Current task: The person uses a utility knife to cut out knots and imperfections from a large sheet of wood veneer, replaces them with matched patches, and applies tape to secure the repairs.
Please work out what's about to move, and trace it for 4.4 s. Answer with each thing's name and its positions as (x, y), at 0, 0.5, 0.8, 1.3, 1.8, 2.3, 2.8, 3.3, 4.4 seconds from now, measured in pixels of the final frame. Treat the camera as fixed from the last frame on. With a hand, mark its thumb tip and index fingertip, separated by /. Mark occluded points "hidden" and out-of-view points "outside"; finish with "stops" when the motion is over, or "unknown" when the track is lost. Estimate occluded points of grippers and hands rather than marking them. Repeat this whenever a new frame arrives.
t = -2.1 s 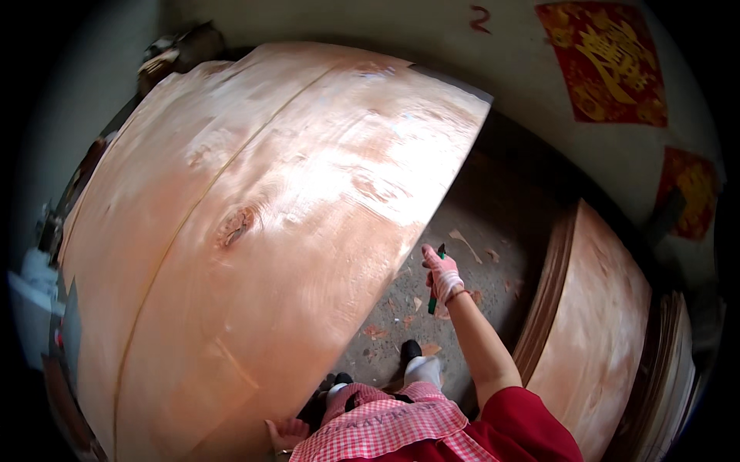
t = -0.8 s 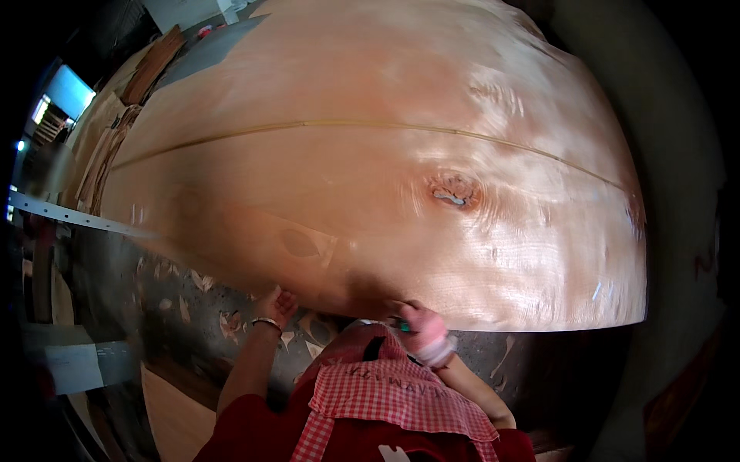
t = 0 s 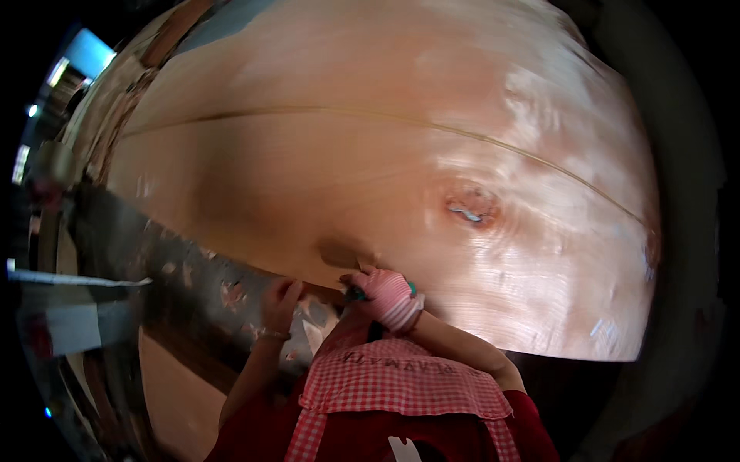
green utility knife: (376, 292) (521, 249) (510, 210) (434, 196) (446, 229) (524, 224) (528, 229) (444, 189) (493, 207)
veneer offcut strip with cutouts: (295, 248) (425, 242) (425, 209) (409, 208) (421, 210) (420, 209) (419, 211) (403, 210) (413, 214)
left hand: (299, 282)/(294, 272) (421, 225)/(411, 220) (432, 187)/(427, 180) (409, 196)/(411, 177) (445, 219)/(446, 192) (454, 230)/(457, 207) (454, 230)/(457, 208) (455, 230)/(457, 208) (465, 226)/(466, 203)
right hand: (355, 295)/(348, 275) (502, 246)/(502, 250) (504, 210)/(512, 212) (436, 213)/(441, 210) (458, 236)/(458, 236) (525, 228)/(527, 228) (530, 233)/(539, 250) (453, 193)/(454, 187) (499, 218)/(502, 212)

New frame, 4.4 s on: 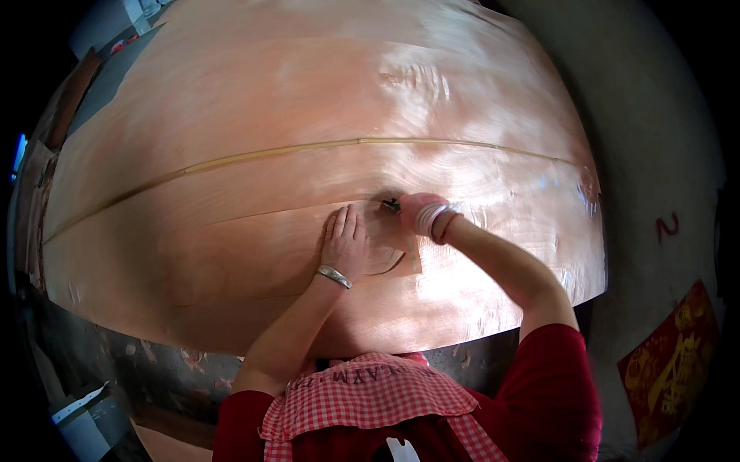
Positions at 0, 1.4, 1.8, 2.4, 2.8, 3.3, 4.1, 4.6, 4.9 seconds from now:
green utility knife: (394, 206) (399, 227) (394, 221) (407, 216) (406, 215) (501, 383) (418, 246) (435, 274) (433, 272)
veneer offcut strip with cutouts: (303, 252) (298, 253) (292, 253) (278, 273) (163, 216) stops
leaf-shaped veneer patch: hidden (374, 218) (367, 218) (360, 220) (357, 219) (352, 221) (351, 218) (355, 216) (366, 221)
short white tape piece: (401, 450) (401, 450) (401, 450) (401, 450) (401, 450) (432, 454) (396, 219) (399, 223) (403, 223)
left hand: (366, 239)/(360, 215) (369, 240)/(363, 214) (364, 241)/(361, 219) (287, 255)/(286, 250) (359, 225)/(370, 214) (372, 233)/(384, 219) (375, 233)/(388, 216) (382, 239)/(401, 236) (364, 265)/(381, 254)
right hand: (403, 216)/(405, 208) (394, 235)/(401, 230) (381, 233)/(391, 213) (385, 226)/(396, 199) (394, 230)/(398, 206) (464, 420)/(471, 402) (402, 228)/(401, 234) (422, 250)/(419, 261) (424, 248)/(421, 259)

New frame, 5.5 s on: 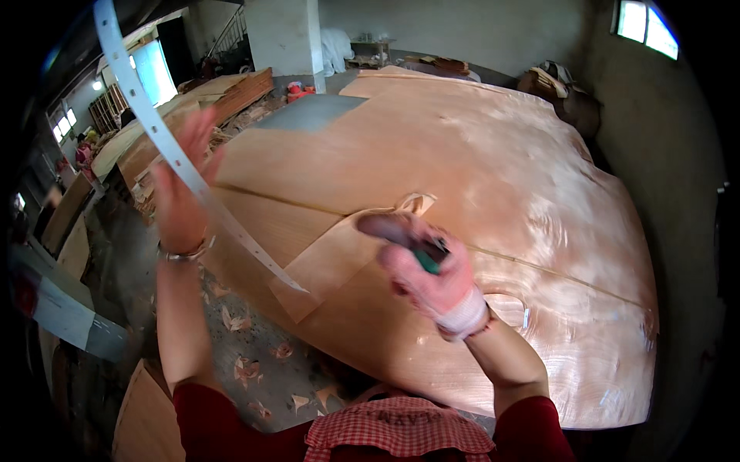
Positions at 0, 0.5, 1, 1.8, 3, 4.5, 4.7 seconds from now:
green utility knife: (428, 256) (274, 230) (411, 304) (532, 350) (511, 339) (512, 315) (506, 319)
veneer offcut strip with cutouts: (341, 254) (341, 254) (341, 254) (341, 254) (341, 254) (341, 254) (358, 238)
long white perforated tape strip: (168, 144) (149, 141) (94, 177) stops
white tape piece: hidden hidden (398, 309) (525, 329) (505, 316) (485, 308) (485, 308)
left hand: (146, 167)/(190, 128) (194, 144)/(224, 118) (256, 181)/(276, 164) (488, 313)/(494, 307) (487, 318)/(499, 309) (436, 292)/(437, 268) (343, 279)/(334, 259)
right hand: (385, 261)/(375, 240) (233, 245)/(240, 236) (391, 302)/(387, 299) (519, 345)/(516, 348) (503, 336)/(503, 345) (504, 312)/(508, 310) (499, 315)/(504, 307)

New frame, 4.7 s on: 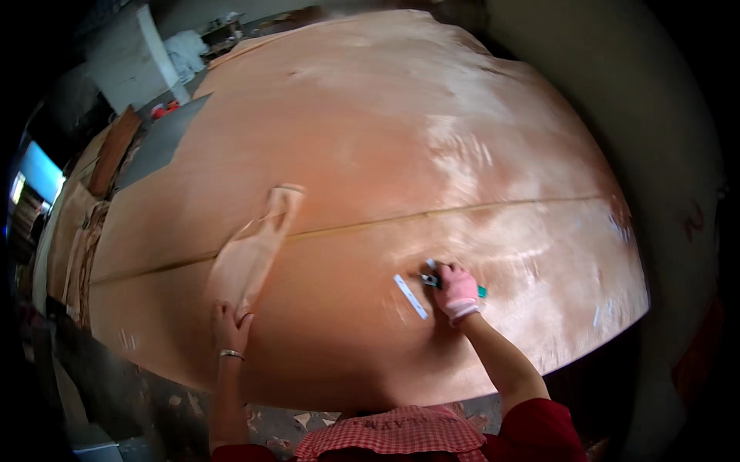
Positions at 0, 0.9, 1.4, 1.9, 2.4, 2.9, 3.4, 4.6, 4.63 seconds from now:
green utility knife: (449, 284) (344, 224) (213, 253) (199, 334) (195, 331) (164, 357) (129, 337) (97, 377) (97, 377)
large wood veneer sheet: (364, 260) (364, 260) (364, 260) (364, 260) (364, 260) (364, 260) (364, 260) (125, 298) (127, 298)
veneer offcut strip with cutouts: (246, 266) (314, 198) (352, 75) stops
long bamboo stick: (364, 223) (364, 223) (364, 223) (364, 223) (364, 223) (364, 223) (124, 283) (110, 362) (111, 364)
left hand: (253, 318)/(235, 303) (234, 372)/(239, 359) (240, 438)/(245, 433) (109, 439)/(104, 428) (123, 387)/(124, 382) (93, 340)/(93, 334) (107, 291)/(109, 286) (104, 253)/(109, 256) (104, 245)/(110, 247)
right hand: (438, 283)/(441, 270) (328, 208)/(324, 208) (207, 277)/(207, 273) (194, 336)/(202, 330) (188, 336)/(200, 333) (159, 356)/(167, 357) (126, 333)/(131, 333) (98, 372)/(98, 369) (98, 372)/(99, 370)

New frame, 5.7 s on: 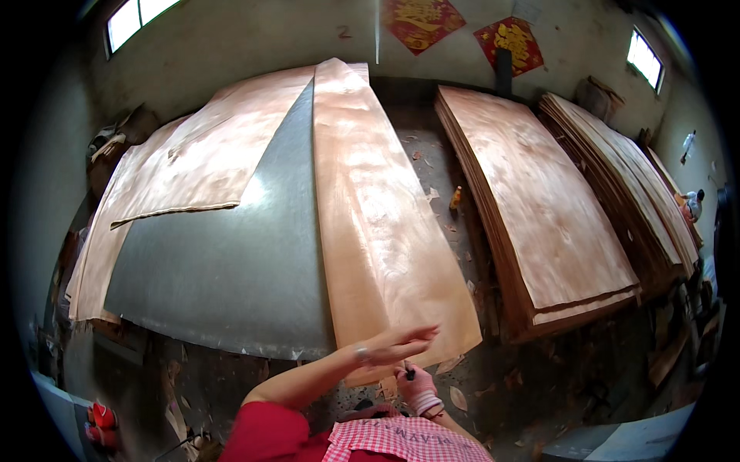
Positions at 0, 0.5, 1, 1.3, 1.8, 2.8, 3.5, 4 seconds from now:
green utility knife: (409, 373) (461, 389) (576, 340) (600, 307) (624, 275) (643, 256) (623, 290) (622, 288)
large wood veneer sheet: (376, 219) (382, 238) (443, 233) (472, 218) (521, 201) (564, 209) (558, 225) (553, 231)
left hand: (426, 345)/(435, 325) (399, 404)/(404, 402) (468, 378)/(465, 383) (462, 339)/(466, 345) (458, 285)/(460, 286) (539, 286)/(539, 285) (523, 311)/(520, 311) (527, 315)/(522, 316)
right hand: (401, 372)/(401, 371) (450, 385)/(449, 387) (567, 334)/(565, 344) (592, 301)/(591, 309) (619, 271)/(619, 277) (640, 255)/(642, 253) (623, 290)/(622, 288) (621, 287)/(620, 287)

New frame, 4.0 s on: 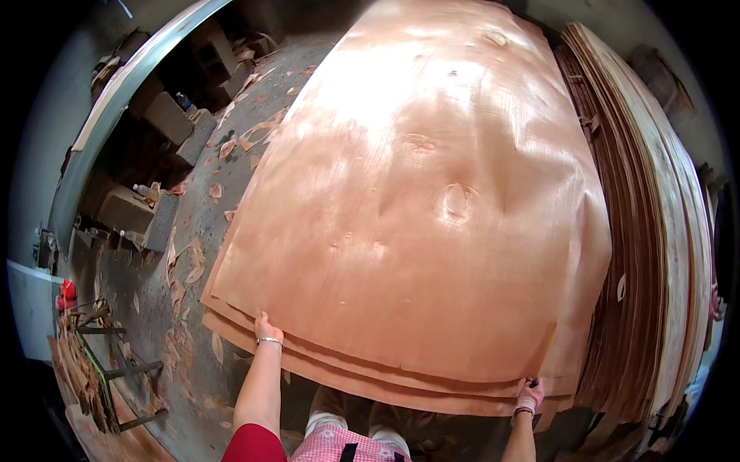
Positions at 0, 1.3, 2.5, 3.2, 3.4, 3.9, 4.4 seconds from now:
green utility knife: (533, 383) (532, 390) (616, 406) (606, 334) (592, 347) (531, 332) (525, 281)
large wood veneer sheet: (422, 196) (416, 238) (497, 218) (498, 241) stops
long bamboo stick: hidden hidden (623, 221) (615, 243) (612, 269) (548, 185) (542, 179)
left hand: (260, 311)/(262, 308) (251, 326)/(255, 332) (309, 340)/(275, 323) (302, 339)/(269, 324) (304, 336)/(271, 320) (306, 340)/(272, 323) (324, 342)/(291, 327)
right hand: (531, 380)/(532, 377) (525, 385)/(525, 386) (613, 402)/(616, 403) (602, 327)/(607, 332) (587, 338)/(590, 344) (526, 322)/(524, 330) (513, 272)/(507, 285)

